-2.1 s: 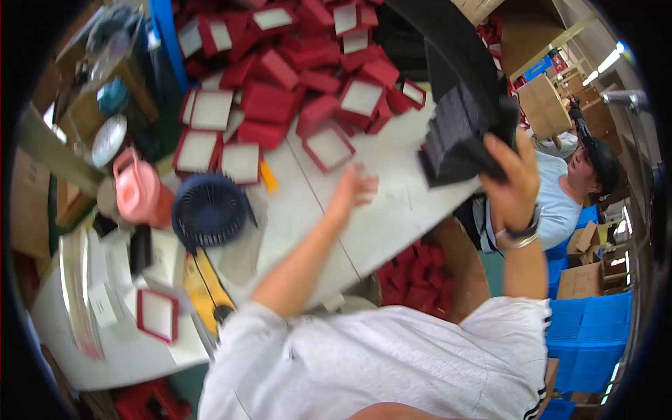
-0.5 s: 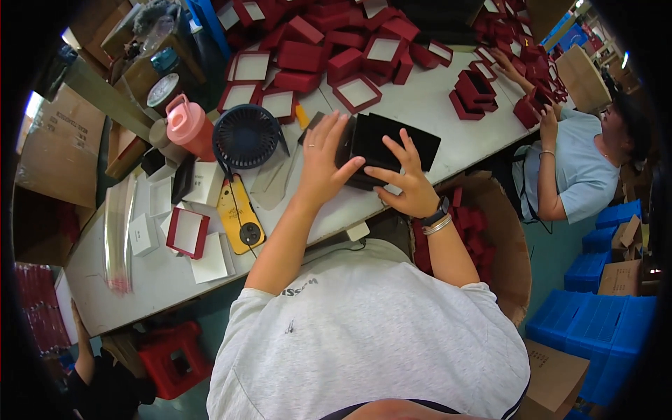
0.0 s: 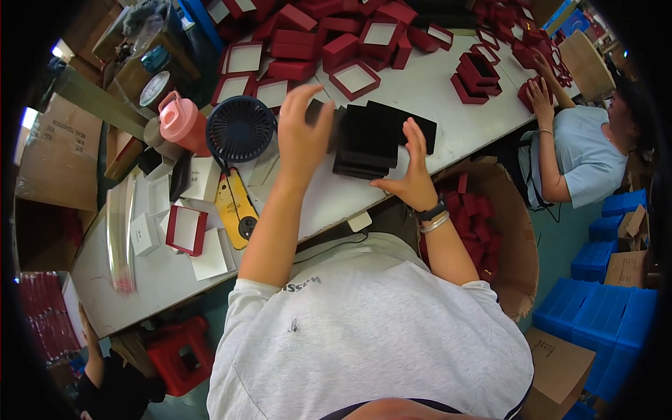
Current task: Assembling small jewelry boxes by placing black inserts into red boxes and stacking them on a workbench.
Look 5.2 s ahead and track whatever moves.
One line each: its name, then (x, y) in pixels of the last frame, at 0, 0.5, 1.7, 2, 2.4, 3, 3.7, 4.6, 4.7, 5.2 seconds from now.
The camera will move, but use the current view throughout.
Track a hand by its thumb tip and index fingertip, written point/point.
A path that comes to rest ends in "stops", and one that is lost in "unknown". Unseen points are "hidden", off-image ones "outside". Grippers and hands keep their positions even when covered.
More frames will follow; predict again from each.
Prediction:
black square foam insert: hidden hidden (325, 221) (326, 217) (330, 216) (327, 204) (331, 206) hidden hidden hidden
black square foam insert: (323, 122) (307, 135) stops
red box with white interior: (354, 79) (350, 74) (324, 225) (326, 218) (331, 217) (328, 206) (332, 207) (337, 226) (336, 229) hidden
red box with white interior: (379, 37) (379, 37) (379, 37) (379, 37) (379, 37) (379, 37) (395, 125) (342, 205) stops
left hand: (332, 105)/(320, 88) (344, 91)/(343, 83) (318, 251)/(302, 202) (322, 250)/(311, 206) (317, 233)/(304, 201) (324, 221)/(312, 200) (340, 232)/(302, 194) (339, 239)/(315, 198) (336, 244)/(310, 198) (339, 240)/(322, 170)
right hand: (372, 183)/(403, 123) (372, 194)/(412, 139) (338, 243)/(319, 221) (337, 249)/(324, 233) (344, 247)/(341, 234) (414, 80)/(418, 60) (409, 174)/(410, 171) (353, 252)/(351, 225) (359, 246)/(360, 218) (412, 165)/(422, 125)

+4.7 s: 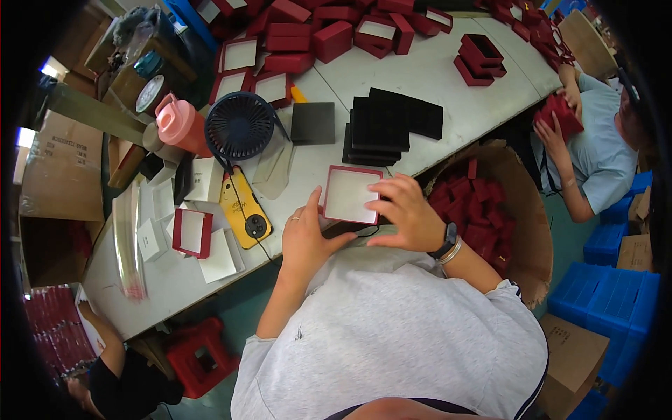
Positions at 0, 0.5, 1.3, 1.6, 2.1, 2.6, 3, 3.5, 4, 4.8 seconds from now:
black foam insert strip: (417, 113) (410, 116) (377, 205) (380, 202) (382, 202) (372, 201) (353, 199) (349, 198) (348, 199) (352, 204)
black square foam insert: hidden hidden hidden hidden hidden (413, 196) (452, 205) (387, 251) (384, 245) (402, 71)
red box with white interior: (353, 194) (354, 196) (344, 178) (325, 201) (343, 192) (347, 195) (351, 197) (349, 198) (347, 199) (350, 203)
left hand: (348, 235)/(318, 189) (351, 231)/(329, 160) (348, 231)/(333, 171) (349, 236)/(319, 167) (351, 235)/(350, 198) (351, 232)/(349, 199) (350, 231)/(342, 185) (353, 229)/(330, 172) (355, 232)/(327, 173) (354, 234)/(335, 176)
right hand: (371, 236)/(372, 207) (422, 151)/(430, 110) (415, 233)/(400, 198) (413, 230)/(399, 198) (414, 230)/(403, 195) (452, 179)/(424, 174) (457, 198)/(455, 191) (396, 240)/(365, 226) (391, 236)/(362, 225) (387, 47)/(391, 31)

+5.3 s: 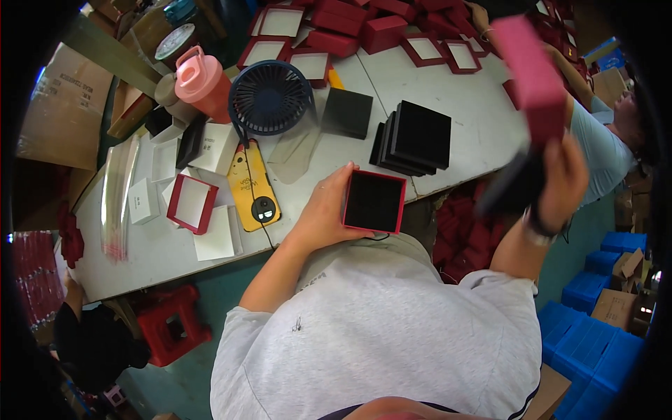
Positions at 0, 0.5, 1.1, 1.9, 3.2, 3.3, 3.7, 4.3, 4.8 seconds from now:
black square foam insert: (511, 185) (406, 275) (389, 207) (374, 196) (366, 202) (366, 203) (374, 202) (377, 211) (354, 201)
red box with white interior: (374, 202) (340, 203) hidden hidden hidden hidden hidden hidden hidden
red box with white interior: (530, 76) (373, 206) (350, 197) (359, 202) (363, 202) (364, 202) (374, 202) (377, 212) (352, 203)
red box with white interior: (462, 56) (462, 56) (462, 56) (462, 56) (462, 56) (462, 56) (462, 56) (457, 63) (396, 187)
right hand: (540, 143)/(536, 139) (390, 246)/(398, 241) (403, 191)/(393, 168) (375, 249)/(368, 219) (369, 224)/(360, 190) (373, 225)/(365, 190) (399, 244)/(396, 199) (452, 80)/(458, 67) (385, 241)/(385, 225)

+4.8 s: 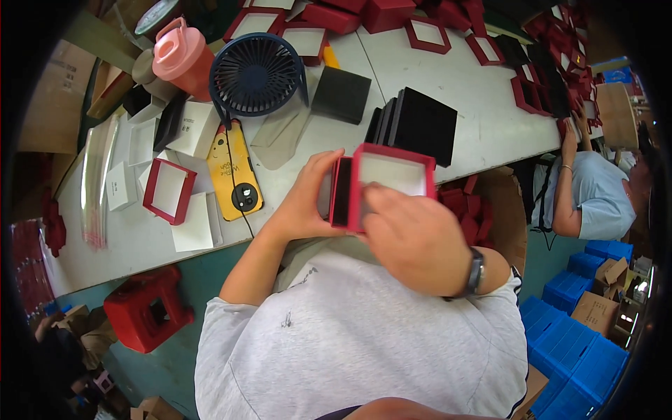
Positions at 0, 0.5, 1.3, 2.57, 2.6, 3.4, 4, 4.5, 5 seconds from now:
black square foam insert: (341, 96) (341, 96) (354, 87) (377, 191) (378, 192) (401, 195) (376, 193) (390, 196) (364, 168)
black square foam insert: hidden hidden (335, 60) (446, 184) (446, 185) (482, 204) (455, 205) (450, 185) (407, 197)
red box with white interior: (393, 187) (375, 188) (381, 194) (343, 192) (340, 191) (359, 190) (366, 187) (361, 190) (352, 190)
left hand: (351, 234)/(343, 152) (355, 249)/(331, 133) (362, 242)/(355, 142) (361, 236)/(330, 152) (361, 235)/(337, 156) (362, 233)/(335, 166) (360, 231)/(359, 196) (361, 230)/(333, 159) (358, 228)/(360, 194)
right hand: (375, 241)/(375, 225) (352, 239)/(350, 215) (351, 79)/(309, 30) (449, 204)/(448, 127) (443, 204)/(440, 129) (488, 242)/(518, 199) (452, 238)/(489, 201) (447, 217)/(487, 185) (412, 213)/(417, 218)

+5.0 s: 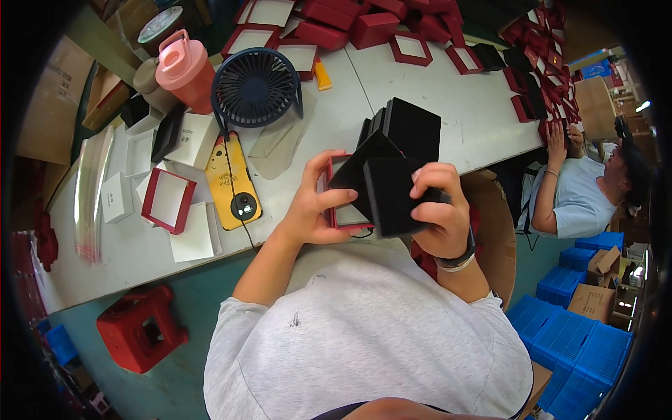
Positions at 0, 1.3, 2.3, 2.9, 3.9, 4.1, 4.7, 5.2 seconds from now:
black square foam insert: (359, 171) (378, 198) (379, 197) (372, 197) (373, 192) (373, 190) (372, 196) (369, 198)
black square foam insert: (401, 195) (439, 200) (434, 248) (413, 238) (420, 262) hidden hidden hidden
red box with white interior: (349, 193) (352, 196) (352, 198) (369, 199) (372, 194) (372, 192) (370, 195) (365, 197)
left hand: (355, 230)/(356, 196) (362, 234)/(361, 184) (369, 256)/(330, 172) (370, 252)/(339, 155) (375, 235)/(350, 157) (374, 232)/(349, 153) (370, 239)/(348, 157) (370, 241)/(339, 159)
right hand: (406, 210)/(412, 212) (408, 222)/(440, 199) (413, 231)/(413, 185) (409, 222)/(408, 211) (410, 235)/(371, 221) (405, 229)/(367, 219) (421, 223)/(392, 194) (414, 216)/(404, 194)

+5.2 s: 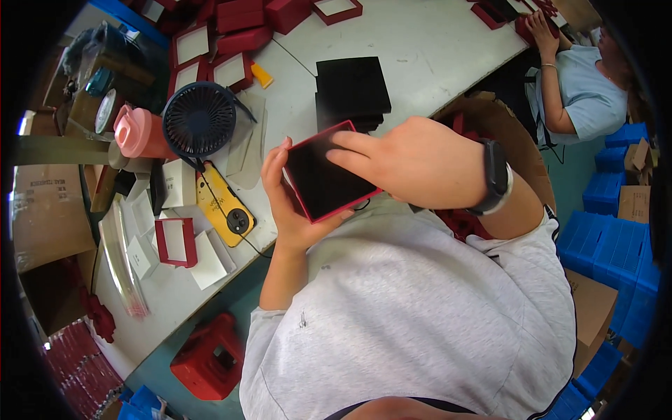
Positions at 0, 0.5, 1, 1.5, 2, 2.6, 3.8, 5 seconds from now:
black square foam insert: (329, 173) (321, 170) (315, 179) (308, 179) (306, 179) (306, 182) (317, 174) hidden
black square foam insert: hidden (419, 200) (401, 240) (383, 216) (382, 215) (380, 215) (418, 184) (398, 226)
red box with white interior: (329, 173) (321, 170) (315, 179) (309, 180) (307, 179) (308, 183) (317, 174) (293, 183)
red box with white interior: (336, 8) (336, 8) (336, 8) (336, 8) (336, 8) (336, 8) (336, 8) (323, 162)
left hand: (356, 213)/(284, 149) (343, 213)/(269, 140) (347, 223)/(262, 152) (335, 223)/(264, 153) unknown
right hand: (382, 174)/(359, 155) (395, 192)/(358, 150) (366, 233)/(359, 162) (348, 210)/(343, 140) (349, 206)/(338, 135) (347, 215)/(339, 134) (400, 161)/(412, 90) (369, 203)/(381, 190)

